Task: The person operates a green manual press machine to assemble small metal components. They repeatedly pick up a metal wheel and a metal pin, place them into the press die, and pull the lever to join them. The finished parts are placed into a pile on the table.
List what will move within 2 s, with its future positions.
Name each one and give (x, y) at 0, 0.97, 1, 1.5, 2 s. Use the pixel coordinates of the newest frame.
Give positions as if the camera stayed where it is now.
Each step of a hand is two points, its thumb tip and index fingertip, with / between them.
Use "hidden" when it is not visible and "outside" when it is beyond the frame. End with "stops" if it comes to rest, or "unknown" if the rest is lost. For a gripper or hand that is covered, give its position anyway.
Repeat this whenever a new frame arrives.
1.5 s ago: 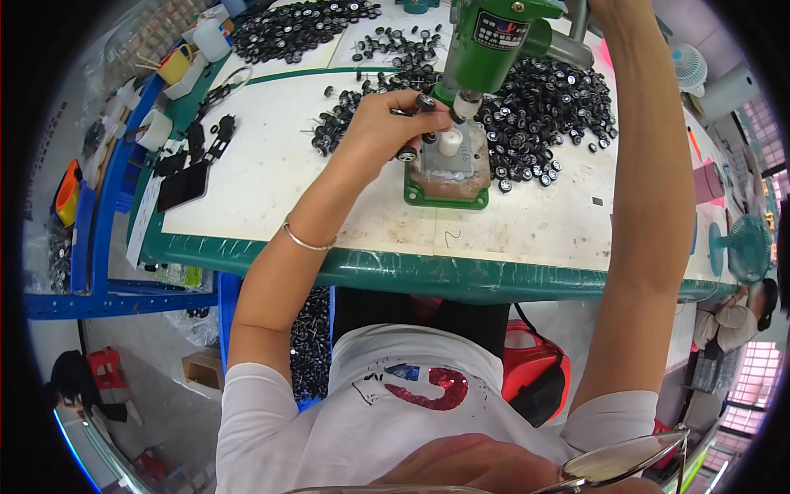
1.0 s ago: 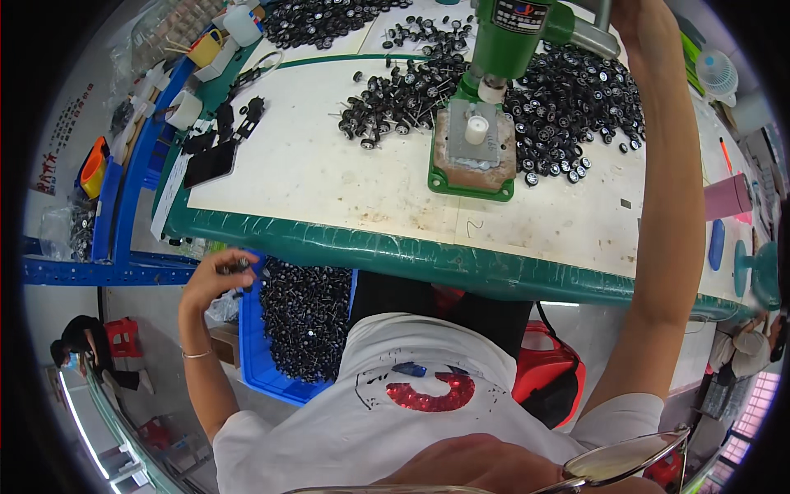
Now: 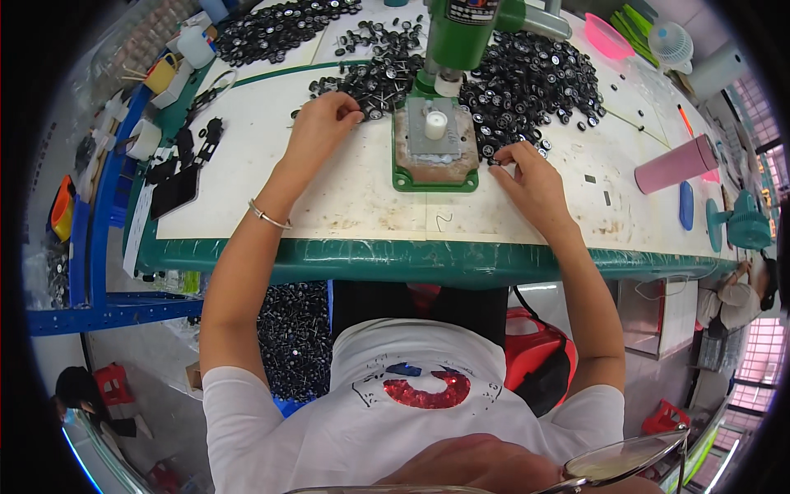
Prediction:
metal pin with black wheel: hidden (398, 95) (399, 94) (397, 100) (428, 93)
small black wheel: (495, 161) (433, 116) stops
left hand: (357, 118)/(351, 111) (395, 105)/(396, 96) (396, 105)/(398, 95) (395, 111)/(398, 104) (423, 104)/(424, 96)
right hand: (498, 171)/(504, 161) (440, 125)/(443, 117) (440, 125)/(442, 117) (445, 110)/(439, 107) (457, 107)/(448, 98)

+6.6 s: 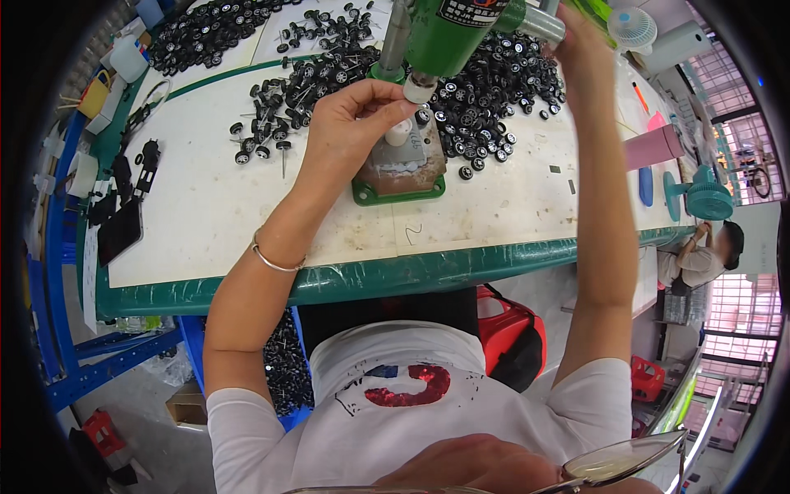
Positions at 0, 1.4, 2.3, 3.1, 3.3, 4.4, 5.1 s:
metal press lever: (551, 6) outside hidden (609, 5) outside outside outside
metal pin with black wheel: hidden hidden hidden hidden (374, 85) (318, 110) (354, 107)
small black wheel: hidden (403, 127) (403, 127) (393, 119) (390, 117) hidden hidden
metal pin with black wheel: hidden hidden hidden hidden hidden (356, 97) (400, 96)
small black wheel: hidden hidden hidden hidden hidden (450, 130) (399, 126)
left hand: (408, 109)/(408, 99) (411, 108)/(411, 99) (414, 111)/(413, 103) (420, 122)/(416, 90) (390, 97)/(389, 82) (353, 115)/(346, 110) (399, 113)/(394, 103)
right hand: (562, 22)/(546, 12) (434, 85)/(421, 88) unknown

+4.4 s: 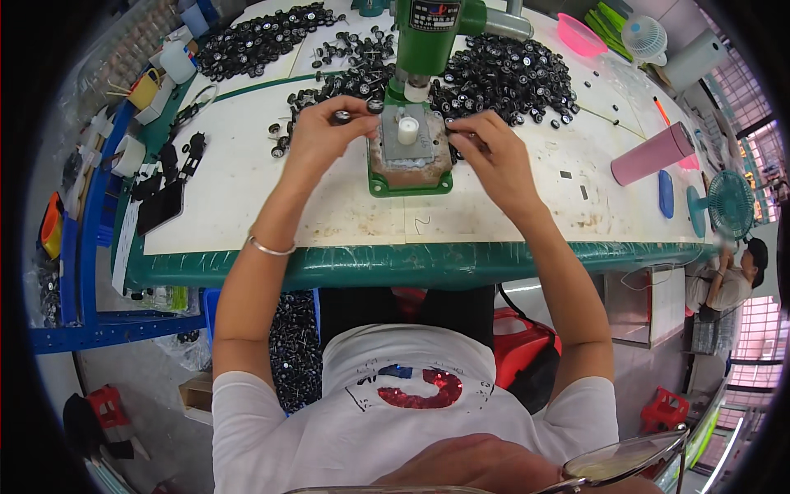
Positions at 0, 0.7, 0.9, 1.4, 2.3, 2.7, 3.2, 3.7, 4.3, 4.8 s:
metal press lever: (515, 6) (515, 6) (515, 6) outside outside outside outside stops
metal pin with black wheel: (342, 116) (371, 113) (383, 108) (391, 109) (393, 114) (357, 100) (307, 113) (298, 136) (302, 129) (314, 128)
metal pin with black wheel: (374, 106) (409, 104) hidden hidden hidden (375, 92) hidden hidden hidden hidden
small black wheel: (449, 128) (405, 126) (405, 126) (405, 126) (405, 126) hidden hidden hidden hidden hidden
small black wheel: hidden hidden hidden hidden hidden hidden hidden (483, 164) (447, 123) (412, 126)
left hand: (371, 121)/(366, 117) (408, 118)/(405, 110) (418, 114)/(417, 109) (422, 115)/(421, 110) (424, 119)/(423, 99) (384, 101)/(387, 93) (320, 122)/(312, 108) (303, 140)/(303, 130) (324, 132)/(316, 127) (338, 129)/(334, 123)
right hand: (453, 142)/(452, 132) (433, 113)/(441, 89) (508, 42)/(499, 34) unknown

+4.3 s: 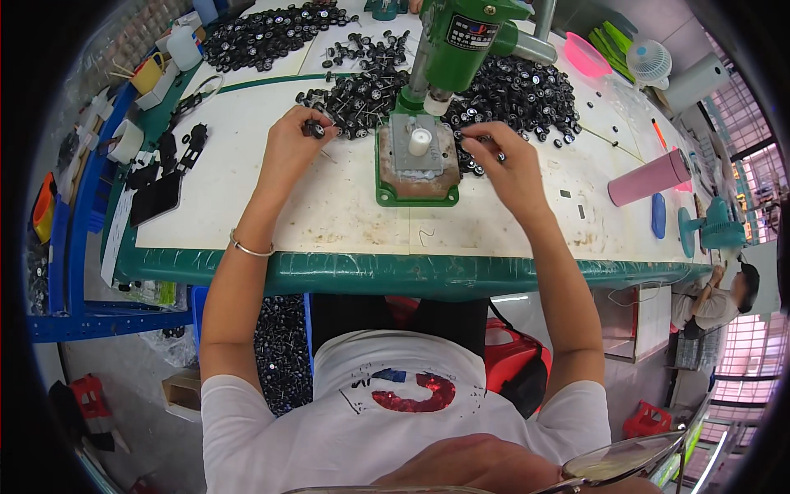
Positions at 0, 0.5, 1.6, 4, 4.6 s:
metal pin with black wheel: (311, 127) (324, 127) (411, 116) (319, 153) (314, 134)
small black wheel: (459, 136) (424, 136) hidden hidden hidden
left hand: (333, 132)/(326, 126) (348, 131)/(344, 124) (443, 127)/(438, 118) (341, 166)/(349, 153) (355, 138)/(348, 149)
right hand: (466, 147)/(468, 136) (425, 149)/(420, 129) (581, 48)/(563, 39) (552, 98)/(544, 101) (516, 155)/(516, 149)

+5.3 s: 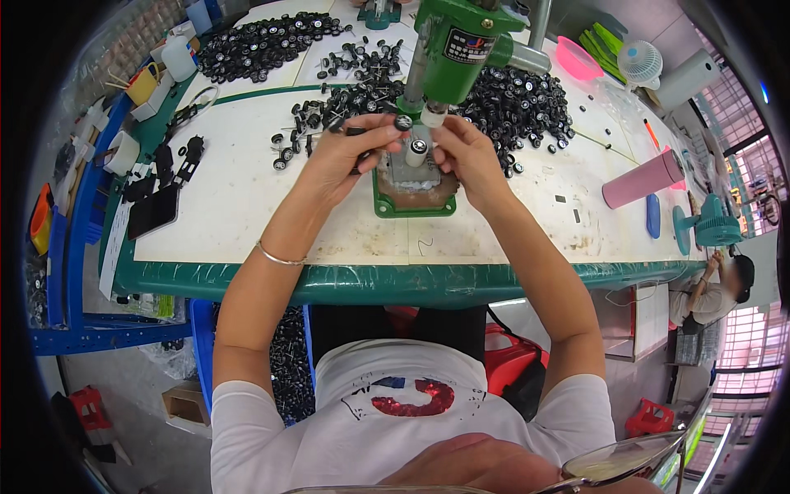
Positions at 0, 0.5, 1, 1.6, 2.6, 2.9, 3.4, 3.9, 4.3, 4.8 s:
metal pin with black wheel: (338, 128) (375, 123) (374, 127) (372, 131) (338, 114) (288, 146) (307, 148) (325, 127) (343, 137) (354, 136)
metal pin with black wheel: (355, 131) (392, 129) (391, 130) (388, 135) (352, 109) (302, 142) (320, 148) (340, 122) (359, 132) (372, 132)
metal pin with black wheel: (402, 122) (408, 117) (415, 111) (410, 118) (369, 102) (366, 105) (360, 110) (355, 115) (371, 126) (387, 127)
small black wheel: (418, 146) (418, 146) (418, 146) (418, 146) (363, 137) hidden hidden hidden hidden hidden
metal pin with black wheel: hidden hidden hidden hidden hidden hidden hidden (373, 106) (391, 119) (408, 122)
small black wheel: hidden hidden hidden hidden hidden hidden (494, 180) (443, 143) (419, 141) (414, 147)
left hand: (391, 131)/(393, 123) (426, 137)/(429, 129) (432, 136)/(426, 134) (425, 143)/(422, 135) (381, 111)/(376, 116) (320, 144)/(312, 155) (323, 155)/(303, 149) (375, 122)/(378, 118) (390, 135)/(393, 132) (405, 137)/(406, 132)
right hand: (436, 128)/(429, 124) (567, 21)/(547, 20) outside unknown

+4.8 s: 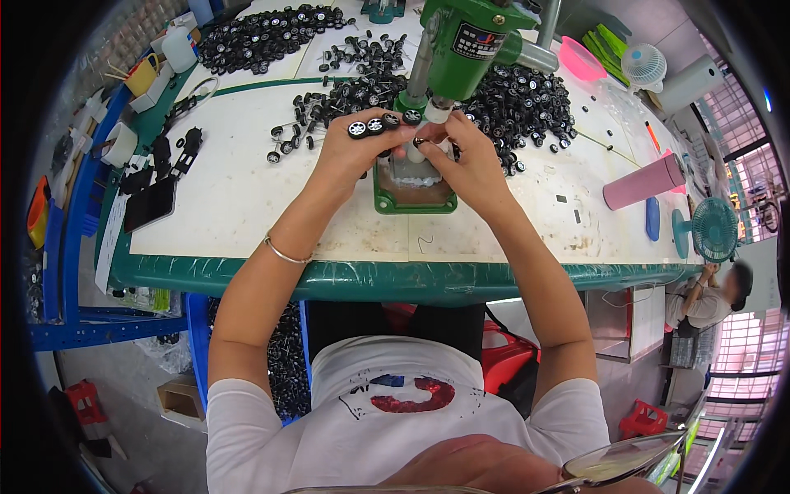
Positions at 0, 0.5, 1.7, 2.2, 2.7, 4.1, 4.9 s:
metal press lever: (548, 22) (548, 22) (562, 34) (565, 41) (567, 49) (553, 30) (553, 30)
metal pin with black wheel: (357, 130) (383, 121) (380, 125) (371, 124) (372, 130) hidden hidden
metal pin with black wheel: (375, 126) (402, 120) (400, 125) (392, 123) (393, 128) hidden hidden
metal pin with black wheel: (391, 121) (418, 117) (417, 123) (410, 119) (409, 126) hidden hidden
left hand: (409, 132)/(410, 127) (433, 132)/(431, 129) (428, 141)/(424, 142) (426, 138)/(420, 139) (425, 145)/(422, 137) (232, 315)/(230, 292) (326, 140)/(325, 133)
right hand: (427, 149)/(424, 135) (530, 72)/(515, 64) outside/(648, 0) unknown

